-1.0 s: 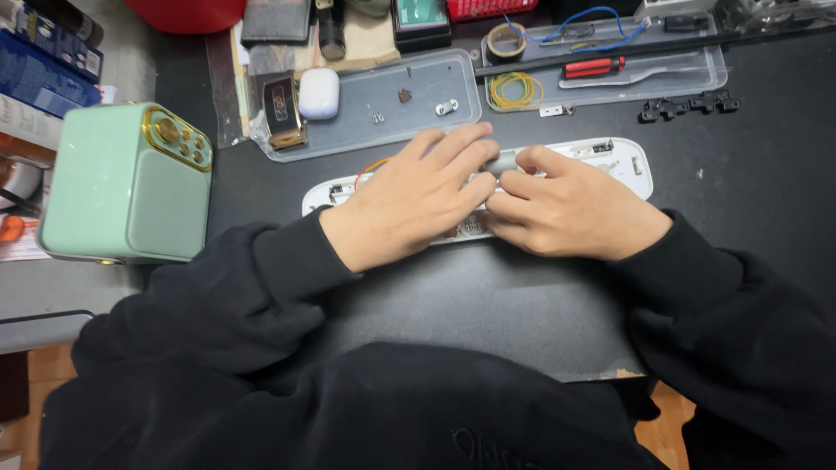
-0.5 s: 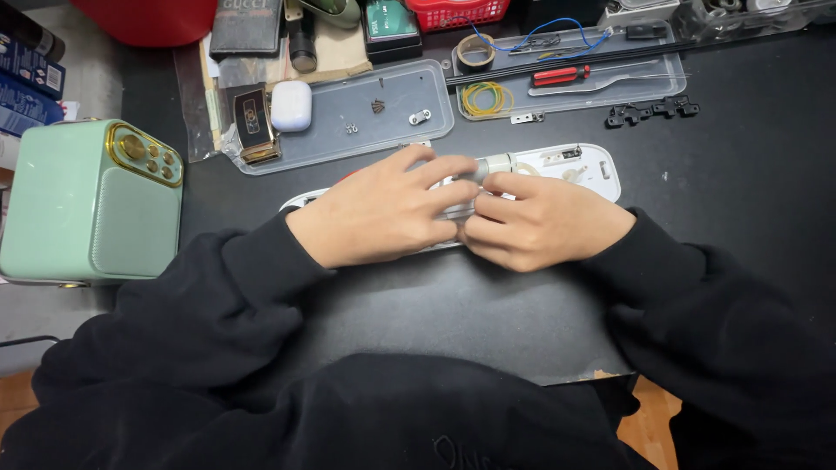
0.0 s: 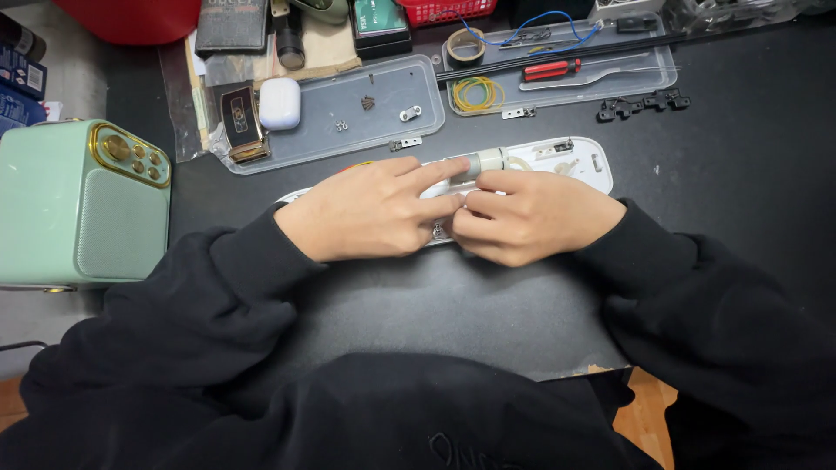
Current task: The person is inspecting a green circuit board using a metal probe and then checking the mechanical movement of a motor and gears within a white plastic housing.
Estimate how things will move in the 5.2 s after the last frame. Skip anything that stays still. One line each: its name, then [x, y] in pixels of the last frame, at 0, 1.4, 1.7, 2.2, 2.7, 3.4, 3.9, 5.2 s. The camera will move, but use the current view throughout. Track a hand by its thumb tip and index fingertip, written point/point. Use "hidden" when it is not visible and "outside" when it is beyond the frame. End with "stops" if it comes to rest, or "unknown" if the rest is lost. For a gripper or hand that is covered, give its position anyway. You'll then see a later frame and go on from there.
left hand: [434, 207]/[416, 221] [446, 205]/[428, 183] [454, 193]/[427, 168] [445, 192]/[422, 184] [458, 209]/[412, 194] [410, 190]/[441, 178] [413, 196]/[436, 167] [430, 196]/[451, 159]
right hand: [458, 229]/[469, 225] [461, 182]/[468, 193] [467, 168]/[471, 181] [460, 179]/[462, 188] [452, 196]/[451, 204] [459, 183]/[463, 194] [459, 168]/[462, 175] [466, 167]/[455, 176]

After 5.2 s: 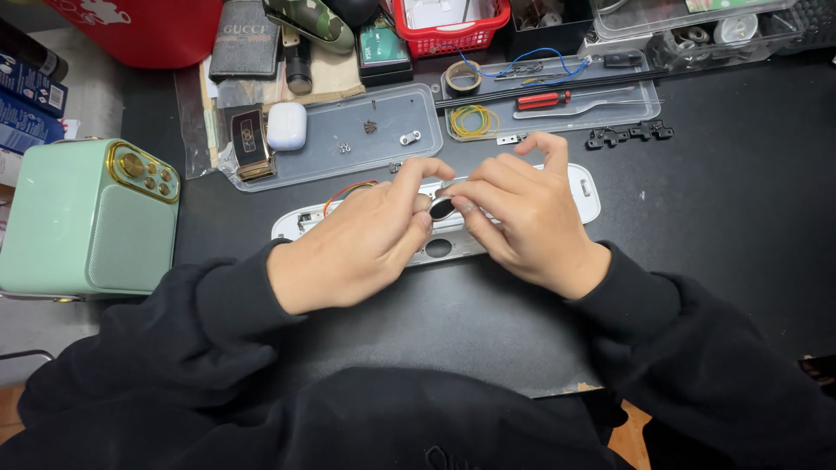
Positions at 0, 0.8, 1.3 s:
left hand: [428, 218]/[448, 184] [439, 215]/[436, 214] [440, 210]/[460, 205]
right hand: [463, 191]/[452, 199] [451, 197]/[463, 204] [468, 197]/[474, 198]

